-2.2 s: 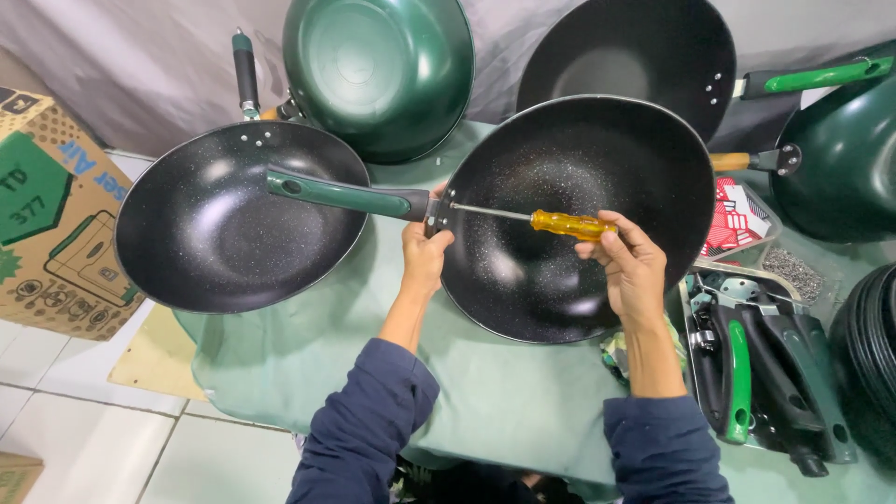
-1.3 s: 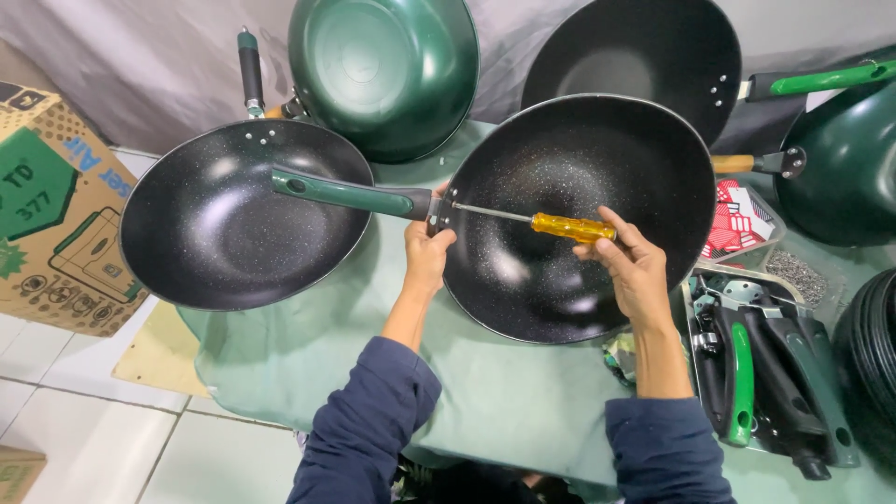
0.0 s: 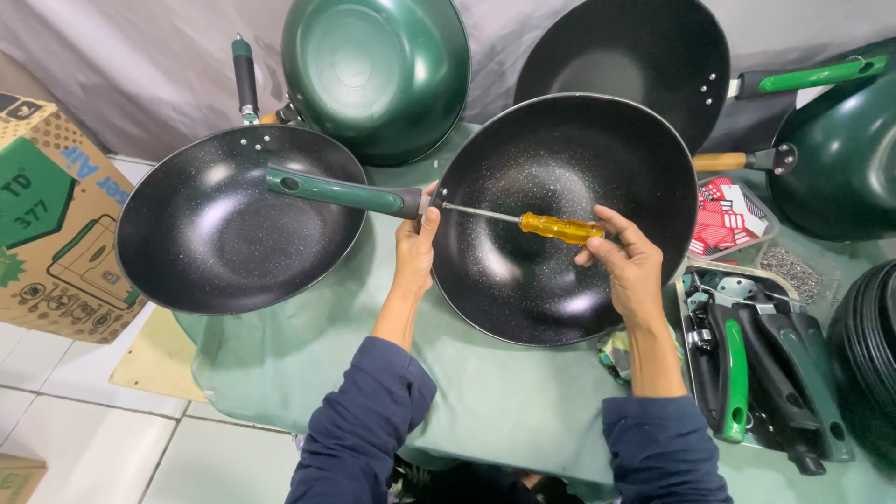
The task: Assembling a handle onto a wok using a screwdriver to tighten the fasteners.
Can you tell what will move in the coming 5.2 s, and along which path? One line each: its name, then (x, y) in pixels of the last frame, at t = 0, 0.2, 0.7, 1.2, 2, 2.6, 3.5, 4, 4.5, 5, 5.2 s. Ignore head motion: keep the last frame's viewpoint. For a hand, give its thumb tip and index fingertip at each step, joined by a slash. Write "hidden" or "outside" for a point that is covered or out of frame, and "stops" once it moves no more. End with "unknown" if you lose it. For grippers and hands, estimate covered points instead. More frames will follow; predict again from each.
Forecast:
right hand: (591, 240)/(598, 206) (590, 240)/(594, 215) (591, 238)/(591, 210) (602, 232)/(595, 215) (602, 231)/(598, 212) (602, 234)/(607, 205) (595, 236)/(595, 210) (601, 225)/(584, 220) stops

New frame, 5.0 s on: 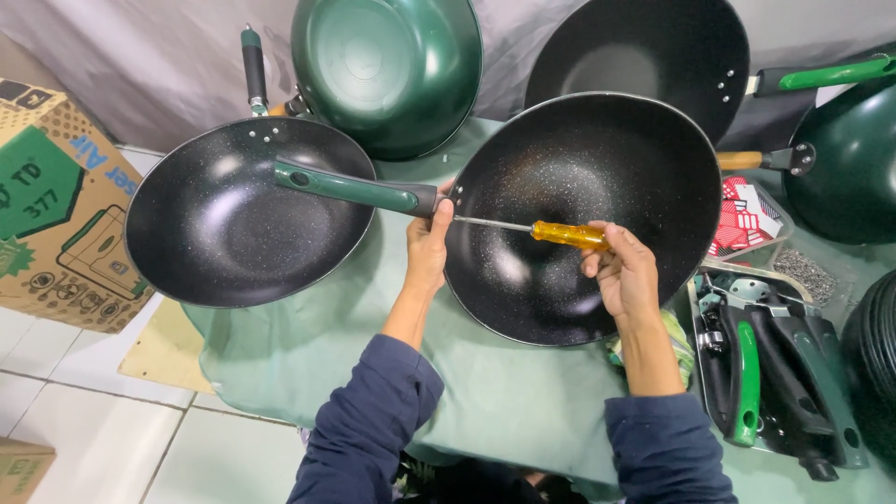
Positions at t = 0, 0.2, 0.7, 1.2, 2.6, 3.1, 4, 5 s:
left hand: (451, 194)/(456, 184) (453, 195)/(458, 183) (451, 198)/(456, 184) (450, 197)/(455, 184) (445, 200)/(449, 186) (445, 198)/(450, 186) (445, 198)/(451, 188) (432, 208)/(431, 189)
right hand: (611, 227)/(592, 222) (610, 228)/(591, 223) (610, 230)/(592, 224) (599, 239)/(592, 216) (604, 240)/(599, 224) (609, 240)/(602, 224) (603, 247)/(604, 221) (601, 244)/(599, 224)

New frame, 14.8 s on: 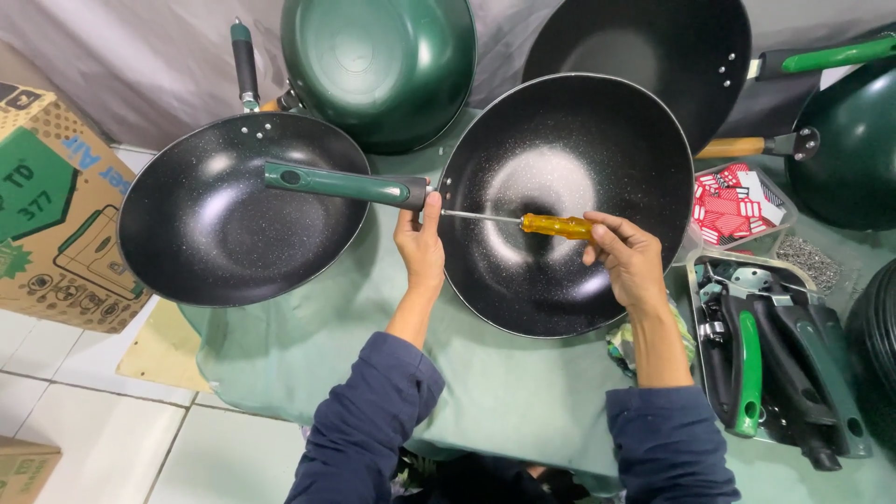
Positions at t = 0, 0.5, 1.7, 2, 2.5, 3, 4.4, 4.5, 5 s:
right hand: (595, 227)/(590, 212) (595, 223)/(585, 209) (599, 225)/(600, 203) (601, 224)/(600, 203) (600, 223)/(601, 202) (602, 225)/(598, 210) (608, 223)/(604, 197) stops

